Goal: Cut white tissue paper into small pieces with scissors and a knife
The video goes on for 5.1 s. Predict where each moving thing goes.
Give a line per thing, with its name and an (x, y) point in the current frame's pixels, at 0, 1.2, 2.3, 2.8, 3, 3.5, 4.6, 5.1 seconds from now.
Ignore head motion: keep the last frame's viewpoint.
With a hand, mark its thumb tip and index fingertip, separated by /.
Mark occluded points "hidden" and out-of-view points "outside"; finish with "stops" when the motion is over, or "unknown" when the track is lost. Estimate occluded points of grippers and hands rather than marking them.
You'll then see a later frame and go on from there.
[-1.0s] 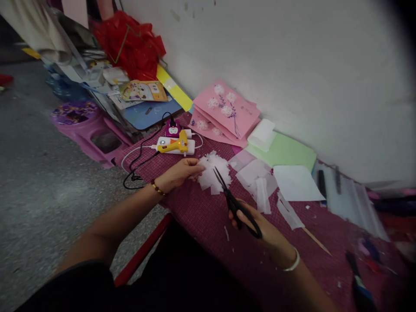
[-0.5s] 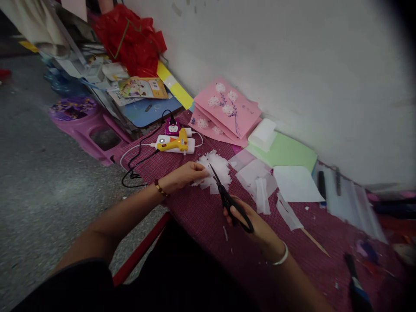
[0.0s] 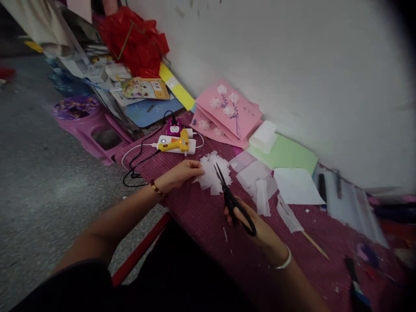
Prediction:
black-handled scissors: (230, 199) (245, 232) (258, 256) (263, 259) (264, 238) (235, 208) (227, 199) (227, 202)
white tissue strip: (261, 197) (261, 197) (262, 201) (265, 184) (238, 170) (217, 174) (210, 169) (207, 166)
left hand: (205, 173)/(199, 175) (217, 162)/(211, 166) (256, 197)/(263, 202) (263, 185)/(256, 185) (234, 176)/(231, 178) (220, 176)/(213, 182) (211, 175)/(208, 175) (207, 170)/(205, 172)
right hand: (232, 209)/(225, 203) (264, 252)/(235, 239) (273, 278)/(246, 260) (276, 284)/(246, 246) (275, 258)/(252, 227) (238, 219)/(229, 207) (228, 207)/(223, 201) (230, 211)/(223, 210)

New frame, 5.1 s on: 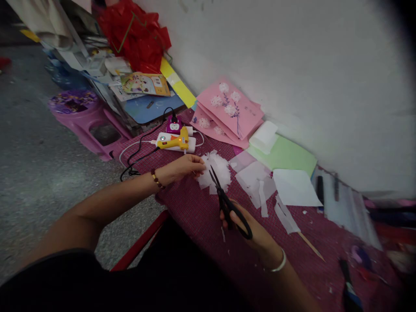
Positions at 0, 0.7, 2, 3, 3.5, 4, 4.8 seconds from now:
black-handled scissors: (226, 202) (232, 220) (247, 224) (229, 211) (226, 205) (230, 204) (227, 198)
white tissue strip: (263, 199) (263, 199) (228, 151) (213, 168) (213, 166) (211, 160) (215, 159)
left hand: (206, 169)/(204, 171) (225, 165)/(222, 163) (220, 157)/(218, 159) (207, 176)/(205, 176) (211, 173)/(209, 172) (206, 170)/(208, 161) (212, 169)/(215, 160)
right hand: (229, 211)/(221, 209) (246, 229)/(220, 223) (252, 241)/(237, 219) (233, 225)/(224, 216) (227, 219)/(222, 213) (234, 215)/(225, 212) (234, 206)/(222, 206)

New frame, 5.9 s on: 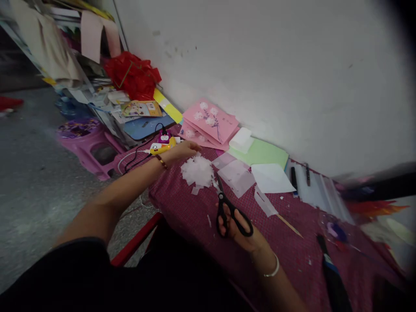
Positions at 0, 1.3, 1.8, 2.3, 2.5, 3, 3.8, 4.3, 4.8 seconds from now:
black-handled scissors: (226, 205) (227, 211) (203, 198) (200, 188) (202, 188) (206, 191) (209, 187) (206, 192) (209, 191)
white tissue strip: (263, 204) (237, 164) (188, 165) (186, 161) (187, 161) (190, 162) (189, 166) (191, 165) (187, 169)
left hand: (194, 156)/(201, 153) (231, 166)/(225, 167) (186, 169)/(179, 173) (186, 166)/(180, 169) (187, 166)/(182, 170) (191, 165)/(187, 169) (189, 170)/(187, 173) (192, 169)/(189, 172) (188, 175)/(185, 177)
right hand: (233, 209)/(217, 206) (231, 222)/(219, 210) (207, 205)/(200, 198) (200, 193)/(198, 189) (199, 192)/(199, 189) (205, 197)/(203, 191) (211, 192)/(207, 191) (204, 196)/(204, 193) (208, 197)/(208, 192)

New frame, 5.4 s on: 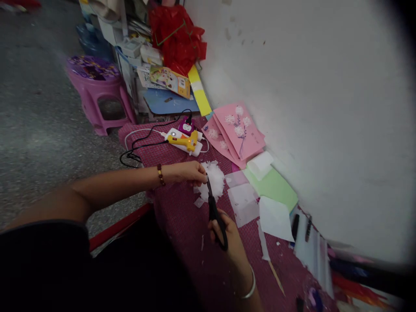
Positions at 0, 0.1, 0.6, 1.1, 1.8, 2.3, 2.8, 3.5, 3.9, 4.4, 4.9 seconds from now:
black-handled scissors: (214, 211) (215, 211) (226, 233) (231, 243) (237, 247) (229, 243) (219, 220) (216, 219) (218, 213) (217, 213) (220, 210)
white tissue strip: (263, 242) (263, 242) (263, 242) (269, 247) (304, 232) (223, 181) (217, 181) (211, 174) (213, 178) (212, 171) (209, 173)
left hand: (206, 183)/(201, 185) (207, 181)/(203, 184) (224, 176)/(217, 181) (271, 245)/(276, 249) (306, 240)/(302, 232) (224, 186)/(218, 184) (217, 189)/(211, 187) (210, 178)/(204, 177) (211, 183)/(205, 183) (211, 177)/(205, 175) (208, 180)/(204, 178)
right hand: (211, 218)/(210, 209) (216, 220)/(210, 211) (238, 246)/(213, 230) (238, 247)/(219, 240) (245, 259)/(226, 243) (236, 264)/(222, 237) (222, 233)/(215, 215) (218, 232)/(212, 212) (218, 222)/(214, 209) (221, 224)/(212, 216) (222, 219)/(215, 211)

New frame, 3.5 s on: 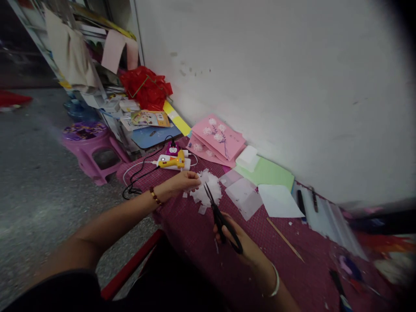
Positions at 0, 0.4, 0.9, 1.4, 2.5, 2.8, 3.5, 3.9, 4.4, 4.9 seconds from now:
black-handled scissors: (219, 218) (220, 212) (219, 213) (221, 209) (221, 210) (222, 211) (265, 256) (266, 255) (276, 259) outside
left hand: (202, 184)/(197, 185) (205, 189)/(201, 190) (203, 183)/(199, 183) (202, 187)/(199, 187) (199, 184)/(205, 177) (212, 190)/(210, 189) (204, 191)/(206, 181) (213, 226)/(220, 224) (217, 227)/(219, 226) (209, 226)/(201, 230)
right hand: (222, 227)/(215, 214) (220, 218)/(217, 211) (223, 219)/(217, 217) (223, 215)/(218, 213) (231, 214)/(213, 212) (232, 217)/(215, 214) (277, 268)/(255, 252) (276, 267)/(259, 254) (285, 268)/(267, 257) outside

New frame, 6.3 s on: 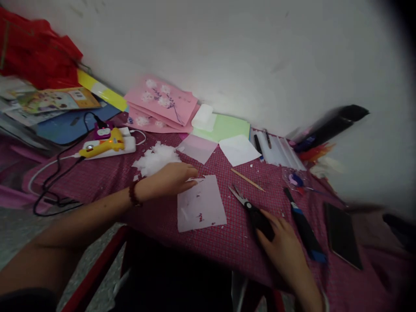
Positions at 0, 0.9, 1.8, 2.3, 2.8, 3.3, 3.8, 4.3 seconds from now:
black-handled scissors: (254, 213) (281, 144) (281, 151) stops
torn square tissue sheet: (201, 204) (201, 204) (201, 204) (201, 204) (201, 204) (223, 201) (228, 197) (230, 199)
left hand: (196, 183)/(195, 183) (202, 187)/(210, 177) (205, 184)/(210, 175) (195, 186)/(201, 176) unknown
right hand: (260, 227)/(257, 211) (282, 151)/(282, 146) unknown

